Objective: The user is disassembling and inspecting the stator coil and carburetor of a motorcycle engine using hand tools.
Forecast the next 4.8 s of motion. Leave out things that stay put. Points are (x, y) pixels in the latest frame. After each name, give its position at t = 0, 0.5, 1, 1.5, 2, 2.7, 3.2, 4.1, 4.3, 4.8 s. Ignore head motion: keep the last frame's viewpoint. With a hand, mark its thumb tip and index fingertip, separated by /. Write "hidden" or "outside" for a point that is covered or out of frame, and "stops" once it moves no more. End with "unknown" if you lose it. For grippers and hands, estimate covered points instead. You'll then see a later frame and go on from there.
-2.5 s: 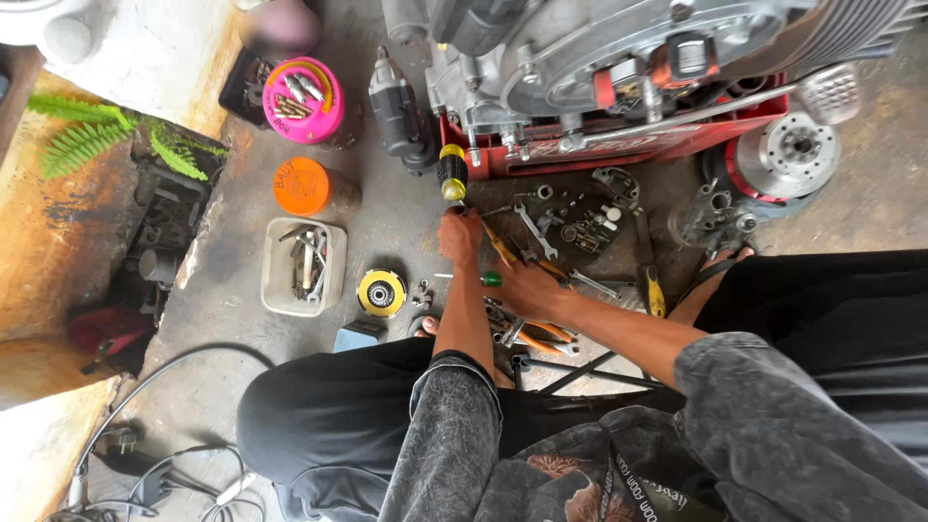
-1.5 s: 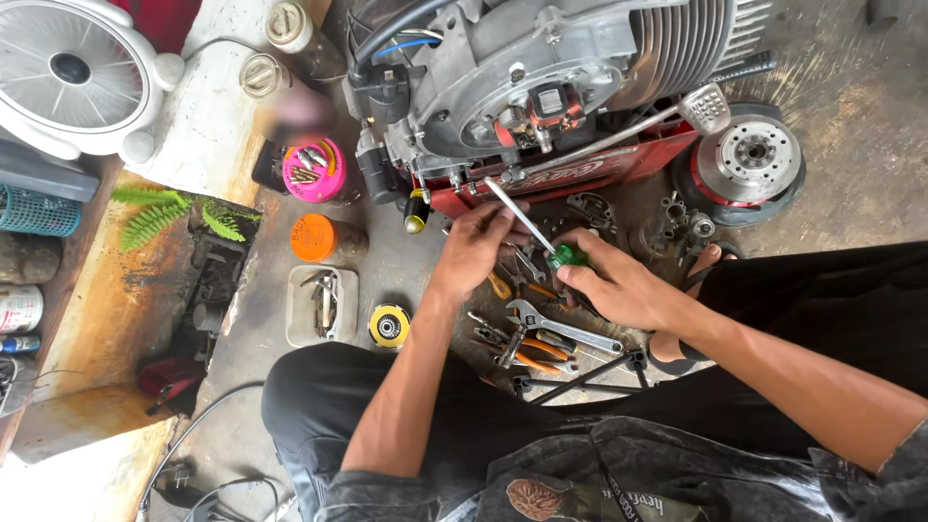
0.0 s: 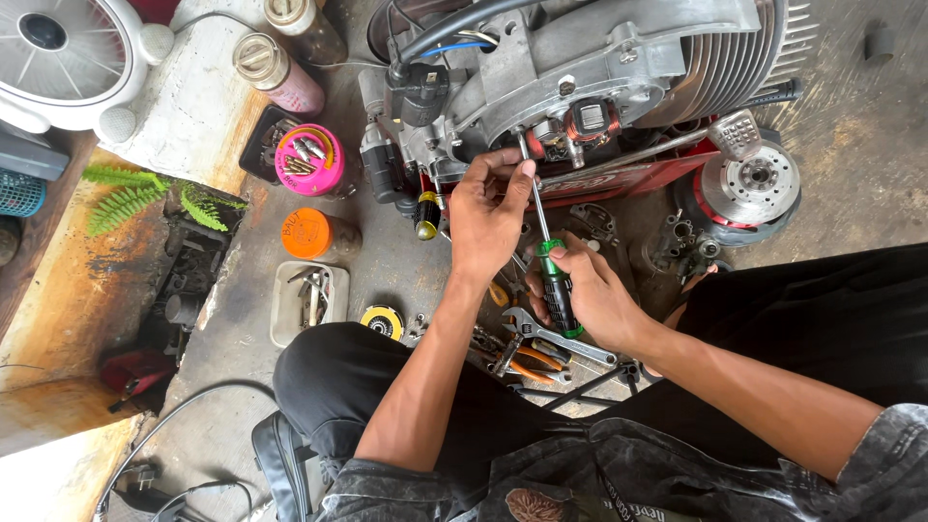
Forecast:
left hand: (527, 164)/(521, 155) (528, 163)/(522, 156) (491, 168)/(428, 148) (512, 179)/(428, 133) (515, 180)/(429, 136) (509, 187)/(507, 201) (549, 188)/(545, 196) (545, 182)/(541, 188) (538, 181)/(542, 185) (541, 176)/(549, 184)
right hand: (553, 251)/(526, 252) (564, 247)/(523, 251) (555, 229)/(524, 275) (546, 236)/(526, 284) (546, 232)/(523, 274) (541, 239)/(529, 263) (549, 251)/(521, 276) (541, 268)/(531, 289) (556, 266)/(538, 279) (554, 263)/(538, 271)

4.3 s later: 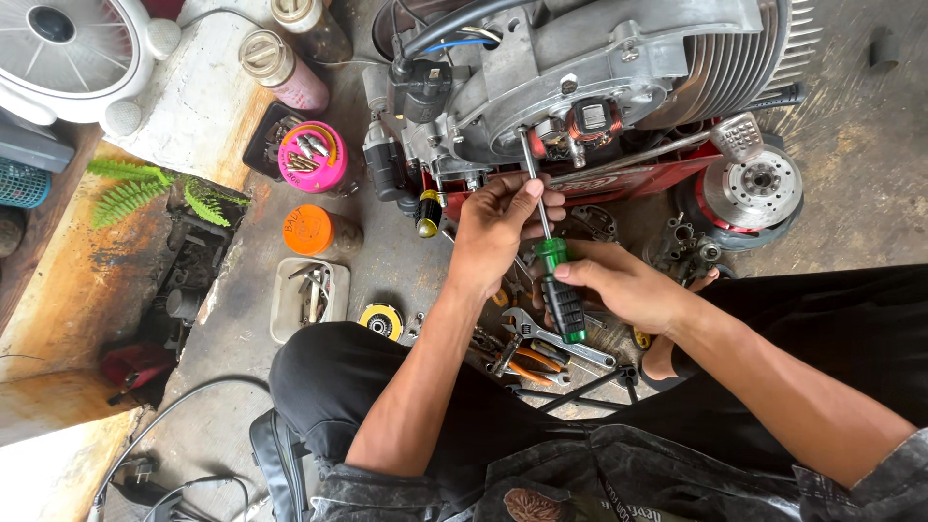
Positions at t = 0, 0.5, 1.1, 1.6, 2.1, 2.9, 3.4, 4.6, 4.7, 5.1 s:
left hand: (543, 179)/(547, 183) (547, 174)/(554, 182) (551, 183)/(544, 187) (549, 183)/(542, 188) (546, 180)/(542, 188) (547, 177)/(540, 185) (547, 178)/(540, 182) (514, 159)/(520, 161) (509, 147)/(521, 160) (523, 135)/(528, 151)
right hand: (559, 264)/(542, 277) (558, 261)/(542, 269) (548, 264)/(534, 269) (552, 266)/(537, 271) (544, 266)/(524, 276) (545, 257)/(537, 263) (538, 262)/(530, 268) (546, 264)/(529, 253) (542, 272)/(525, 267) (553, 258)/(543, 251)

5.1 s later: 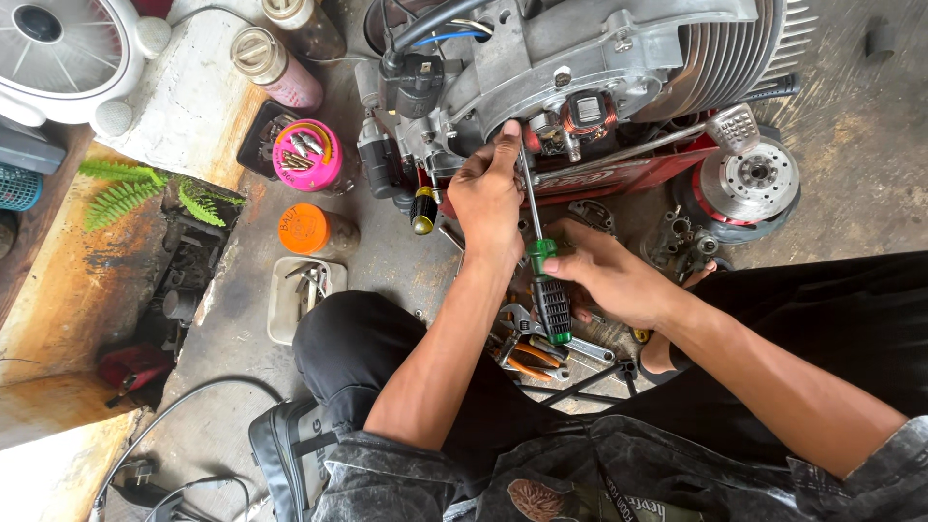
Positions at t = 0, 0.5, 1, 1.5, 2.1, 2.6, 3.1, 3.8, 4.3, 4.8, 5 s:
green and black handled screwdriver: (541, 248) (539, 251) (575, 269) (636, 259) (657, 257) (653, 255) (647, 255) (639, 256) (571, 271) (627, 234) (618, 249)
small metal screw: (518, 128) (517, 133) (506, 187) hidden hidden hidden hidden hidden hidden hidden hidden
left hand: (515, 130)/(520, 145) (516, 135)/(519, 149) (502, 183)/(504, 177) (531, 252)/(533, 244) (535, 257)/(533, 255) (572, 261)/(570, 259) (583, 265)/(581, 257) (576, 266)/(573, 266) (527, 196)/(562, 200) (626, 189)/(633, 168) (615, 214)/(628, 196)
right hand: (547, 254)/(537, 247) (540, 268)/(535, 252) (580, 298)/(559, 271) (650, 279)/(642, 261) (670, 277)/(664, 252) (666, 273)/(659, 249) (659, 273)/(655, 248) (643, 275)/(635, 260) (577, 290)/(561, 266) (638, 249)/(610, 229) (624, 265)/(601, 250)

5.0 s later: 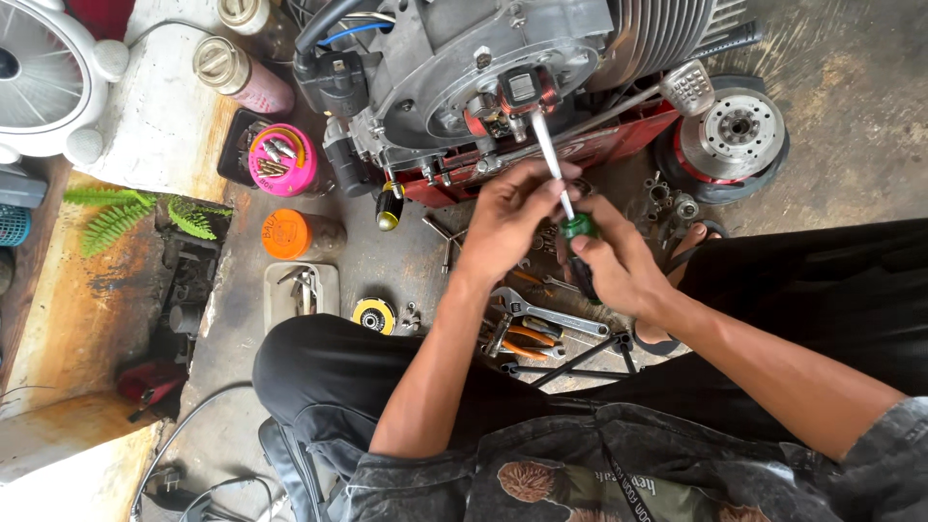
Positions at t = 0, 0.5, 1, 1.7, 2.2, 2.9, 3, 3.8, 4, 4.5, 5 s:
green and black handled screwdriver: (573, 222) (566, 223) (564, 212) (576, 207) (575, 205) (566, 207) stops
left hand: (559, 187)/(572, 168) (512, 142)/(519, 142) (508, 135)/(511, 123) (519, 131)/(525, 128) (524, 130)/(537, 119) (527, 122)/(531, 118) (531, 123)/(533, 119) (530, 125)/(530, 120) (531, 125)/(532, 122) (539, 132)/(545, 132) (540, 139)/(546, 138)
right hand: (578, 238)/(559, 224) (572, 223)/(555, 215) (567, 214)/(552, 204) (581, 208)/(565, 201) (578, 210)/(562, 200) (572, 212)/(549, 203) (562, 211)/(545, 204) (553, 203)/(541, 209) (558, 199)/(540, 204) (551, 183)/(539, 194) (529, 190)/(524, 188)

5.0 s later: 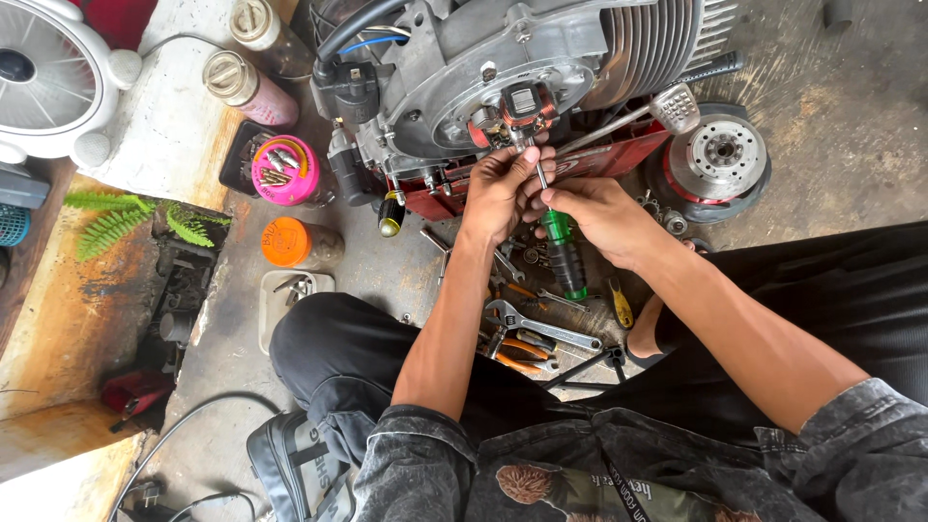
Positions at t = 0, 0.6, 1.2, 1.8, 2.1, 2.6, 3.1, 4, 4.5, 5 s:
left hand: (536, 151)/(541, 150) (523, 142)/(536, 147) (529, 146)/(536, 145) (529, 146)/(531, 143) stops
right hand: (525, 196)/(520, 195) (528, 198)/(522, 191) (529, 197)/(527, 199) (528, 193)/(525, 199) (523, 196)/(533, 205) (525, 194)/(536, 205) (527, 195)/(531, 204) (529, 195)/(529, 210) (531, 191)/(532, 205) (528, 191)/(539, 202)

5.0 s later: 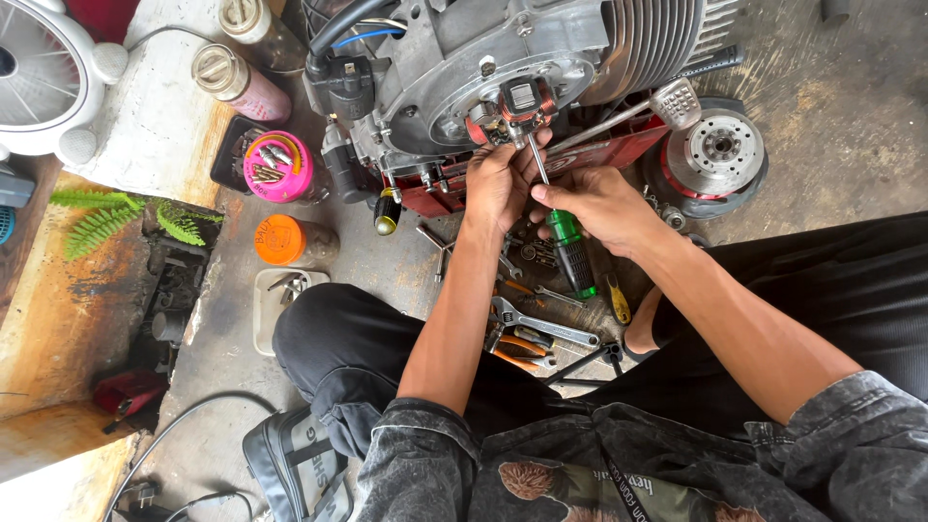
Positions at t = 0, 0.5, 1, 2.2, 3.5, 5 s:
green and black handled screwdriver: (558, 216) (558, 216) (558, 215) (594, 245) (615, 214) (598, 210)
left hand: (525, 138)/(526, 134) (526, 137)/(528, 132) (527, 137)/(529, 135) (537, 171)/(544, 155) (536, 245)/(529, 241) (532, 242)/(532, 231)
right hand: (526, 187)/(538, 198) (530, 185)/(531, 194) (525, 189)/(539, 201) (578, 219)/(579, 241) (609, 214)/(614, 225) (590, 208)/(597, 221)

